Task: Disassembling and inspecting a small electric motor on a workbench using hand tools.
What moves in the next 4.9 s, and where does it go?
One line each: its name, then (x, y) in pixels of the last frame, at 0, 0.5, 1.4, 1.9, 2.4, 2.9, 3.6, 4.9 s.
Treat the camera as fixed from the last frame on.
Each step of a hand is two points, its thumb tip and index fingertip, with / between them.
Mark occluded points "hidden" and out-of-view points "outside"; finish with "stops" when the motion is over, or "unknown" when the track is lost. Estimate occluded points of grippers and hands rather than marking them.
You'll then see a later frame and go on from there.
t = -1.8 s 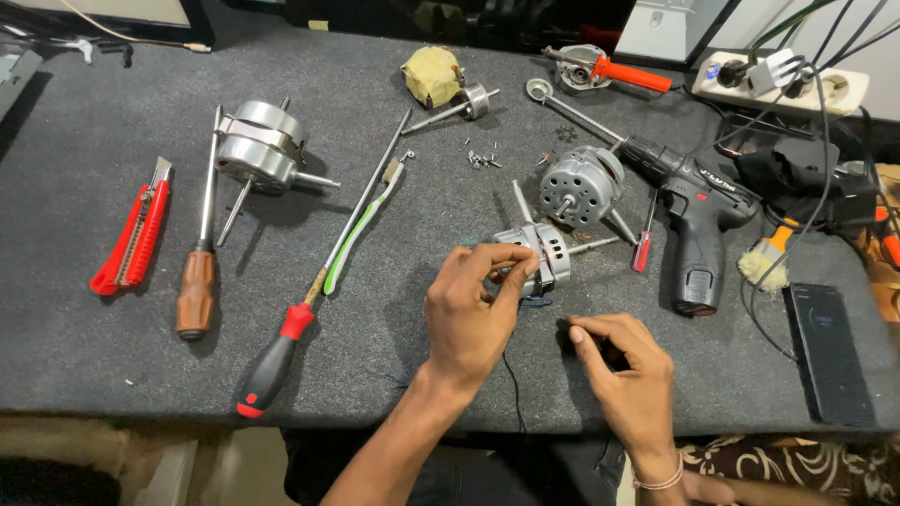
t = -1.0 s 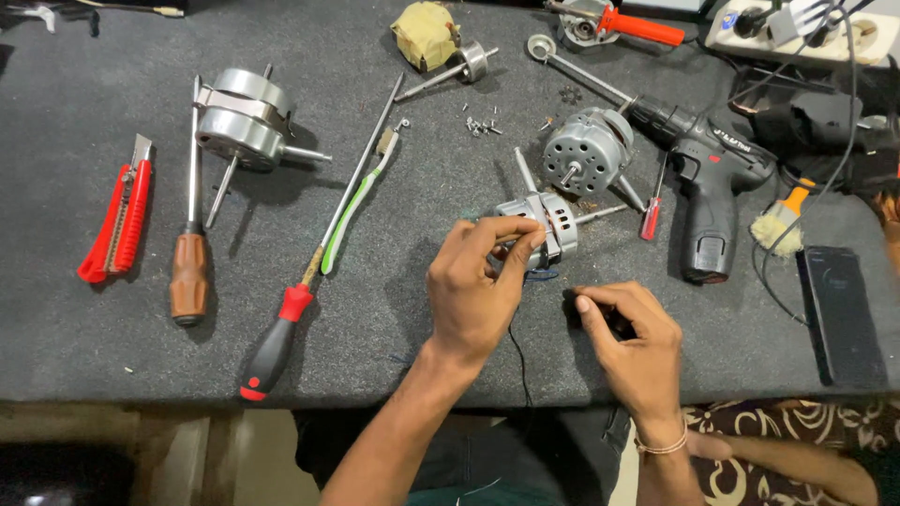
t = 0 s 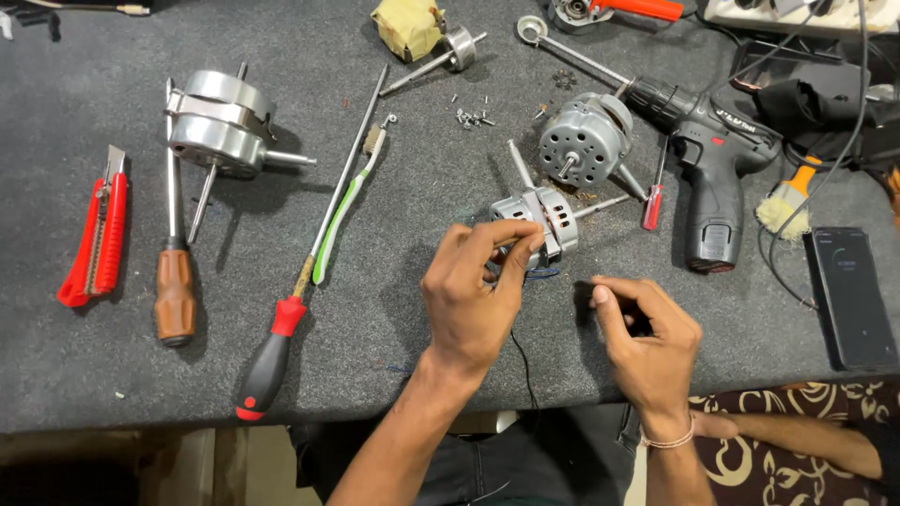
right hand: (601, 288)/(591, 282) (618, 281)/(611, 274) (616, 274)/(609, 267) (617, 278)/(608, 271) (607, 279)/(599, 272) stops

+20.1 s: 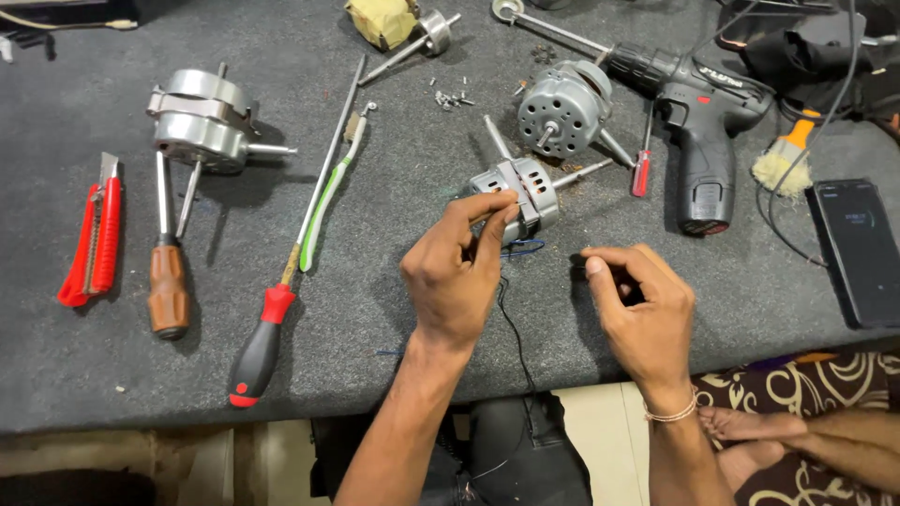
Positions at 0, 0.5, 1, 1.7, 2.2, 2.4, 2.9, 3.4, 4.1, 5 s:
small metal nut: (373, 105) (373, 105) (373, 105) (373, 105) (373, 105) (373, 105) hidden hidden (536, 139) (541, 163)
left hand: (509, 207)/(507, 203) (511, 209)/(505, 208) (505, 204)/(500, 200) (498, 215)/(491, 209) (498, 214)/(495, 208) (500, 211)/(496, 205) (497, 212)/(496, 207) (493, 213)/(491, 210) (512, 143)/(517, 120) (509, 167)/(497, 158)
right hand: (591, 256)/(582, 250) (592, 257)/(583, 250) (530, 248)/(554, 192) (461, 91)/(460, 80) (453, 110)/(446, 98) (394, 105)/(390, 87) (369, 117)/(378, 101) (412, 73)/(426, 71) (547, 142)/(544, 133) (554, 164)/(555, 158)

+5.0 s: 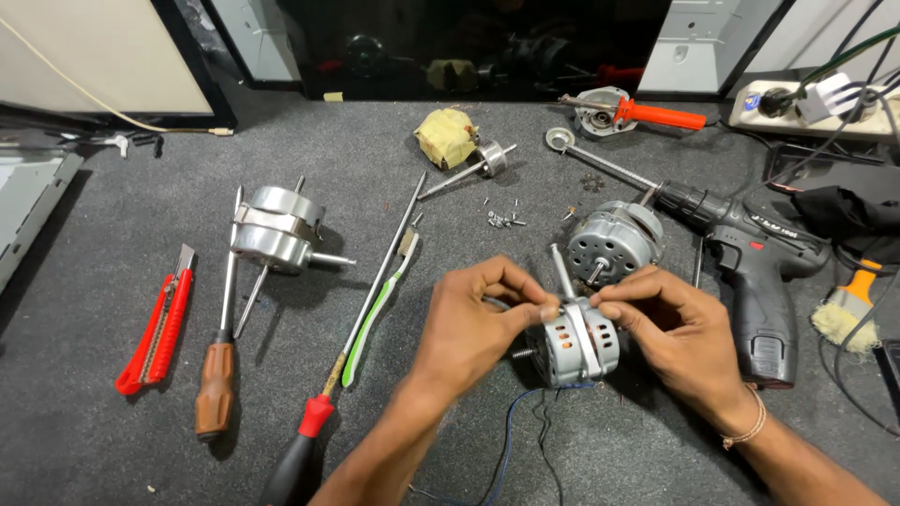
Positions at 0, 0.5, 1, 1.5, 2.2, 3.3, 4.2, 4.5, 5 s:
small silver motor with slotted housing and wires: (574, 343) (586, 371) (584, 378) (583, 374) (578, 363) (576, 372) (582, 377) stops
small metal nut: (589, 302) (593, 327) (593, 340) (594, 335) hidden (588, 334) (593, 347) hidden hidden
left hand: (559, 311)/(548, 302) (587, 365)/(572, 339) (576, 373)/(587, 357) (581, 359)/(586, 335) (575, 341)/(551, 347) (583, 365)/(580, 327) (587, 388)/(585, 352) (581, 374)/(586, 352) (592, 377)/(589, 359)
right hand: (603, 308)/(604, 302) (601, 343)/(602, 334) (599, 354)/(605, 343) (601, 350)/(607, 341) (601, 337)/(602, 326) (600, 348)/(603, 344) (605, 355)/(593, 336) (604, 353)/(593, 342) (610, 353)/(600, 344)

